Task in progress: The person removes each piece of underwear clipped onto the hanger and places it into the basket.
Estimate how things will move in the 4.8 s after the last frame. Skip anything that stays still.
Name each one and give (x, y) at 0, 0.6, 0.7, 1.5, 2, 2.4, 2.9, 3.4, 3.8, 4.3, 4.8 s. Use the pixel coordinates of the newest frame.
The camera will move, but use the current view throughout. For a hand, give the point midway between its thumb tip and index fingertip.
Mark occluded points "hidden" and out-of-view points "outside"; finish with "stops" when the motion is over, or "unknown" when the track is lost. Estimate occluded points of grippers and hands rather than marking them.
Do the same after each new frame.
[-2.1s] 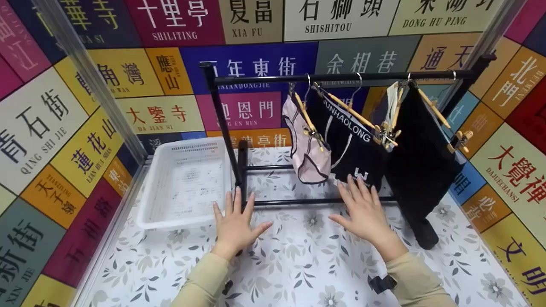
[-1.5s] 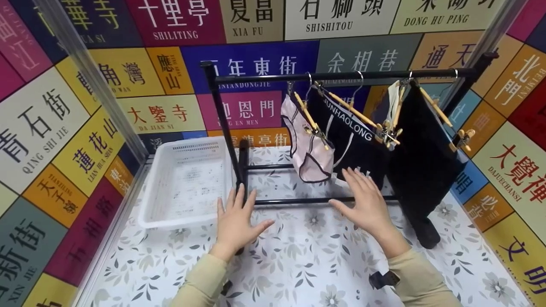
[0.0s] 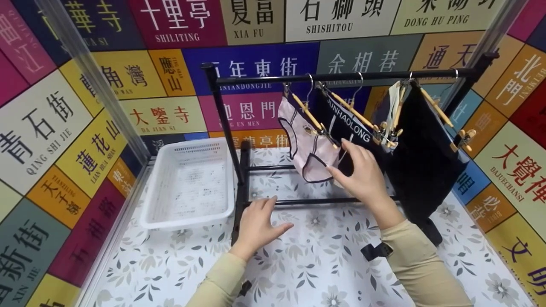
pink underwear with dark trim: (309, 147) (309, 147) (309, 147) (309, 147) (309, 147) (303, 144) (299, 148) (298, 147) (298, 144) (302, 156) (306, 172)
wooden clip hanger: (308, 113) (308, 113) (308, 113) (308, 113) (306, 112) (305, 111) (304, 113) (303, 112) (304, 108) (309, 123) (312, 140)
left hand: (290, 206) (292, 208) (293, 208) (302, 208) (305, 209) (307, 208) (307, 198) (303, 185) (298, 176) (287, 162) (276, 160)
right hand: (340, 150) (338, 141) (337, 139) (330, 130) (329, 127) (332, 126) (338, 123) (340, 123) (345, 122) (352, 135) (358, 151)

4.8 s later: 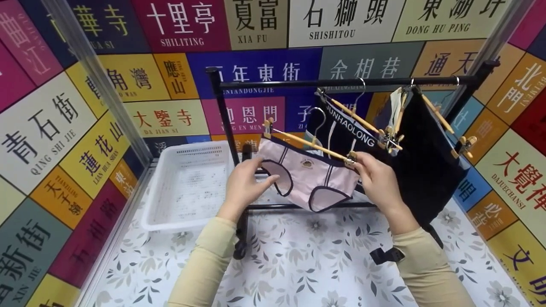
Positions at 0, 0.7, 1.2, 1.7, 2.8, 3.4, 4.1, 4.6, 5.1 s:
pink underwear with dark trim: (307, 177) (304, 202) (302, 213) (301, 214) (301, 218) (311, 223) stops
wooden clip hanger: (313, 145) (310, 174) (307, 185) (307, 189) (306, 192) stops
left hand: (277, 164) (262, 163) (262, 165) (262, 169) (261, 177) (260, 179) (260, 178) stops
right hand: (359, 156) (357, 179) (356, 188) (354, 190) (353, 192) stops

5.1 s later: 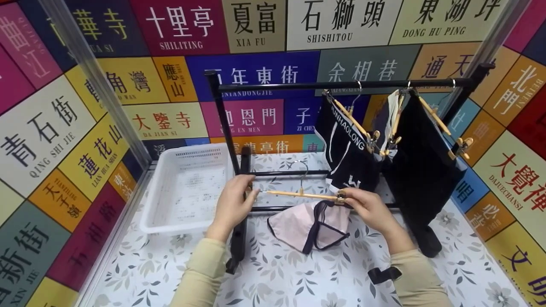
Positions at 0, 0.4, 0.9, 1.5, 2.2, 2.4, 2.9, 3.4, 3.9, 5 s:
wooden clip hanger: (301, 194) (299, 197) (296, 199) (295, 201) stops
left hand: (262, 179) (272, 182) (278, 187) (279, 192) (278, 197) stops
right hand: (347, 194) (345, 195) (342, 197) (340, 197) (340, 197) (340, 197) (337, 196) (331, 194) stops

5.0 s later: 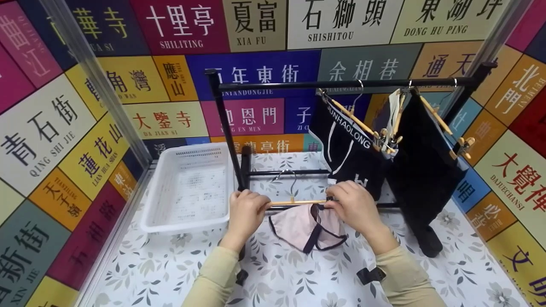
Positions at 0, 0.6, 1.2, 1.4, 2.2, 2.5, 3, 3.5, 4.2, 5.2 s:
wooden clip hanger: (292, 202) (292, 201) (292, 199) (292, 199) (293, 201) (294, 201) (295, 202) (295, 204) (298, 205) (302, 207)
right hand: (332, 194) (331, 193) (330, 192) (331, 192) (331, 192) (331, 193) (332, 193) (327, 194) (322, 200) (323, 204)

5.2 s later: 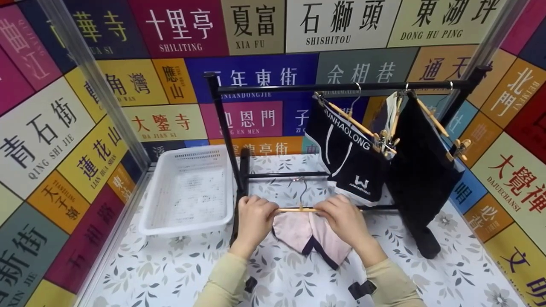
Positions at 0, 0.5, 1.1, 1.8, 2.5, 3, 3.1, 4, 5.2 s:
wooden clip hanger: (300, 209) (302, 210) (306, 208) (315, 204) (323, 202) stops
left hand: (284, 205) (286, 205) (287, 203) (295, 210) (308, 220) (319, 226) (321, 228) (329, 239) (322, 244)
right hand: (322, 206) (323, 206) (326, 205) (335, 202) (344, 201) stops

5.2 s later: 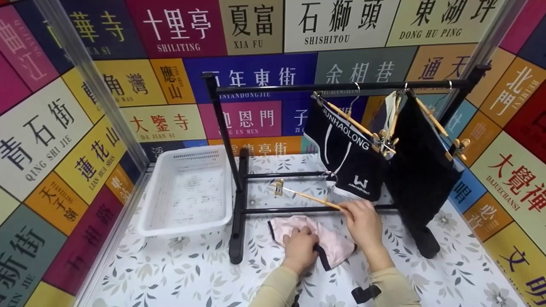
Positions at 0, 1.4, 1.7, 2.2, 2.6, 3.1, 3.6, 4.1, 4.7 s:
pink underwear with dark trim: (316, 237) (312, 243) (307, 240) (303, 235) (297, 229) (291, 226) (282, 217) (264, 202) (246, 195)
left hand: (322, 244) (310, 240) (305, 239) (299, 234) (293, 230) (286, 225) (278, 217) (263, 205) (245, 197)

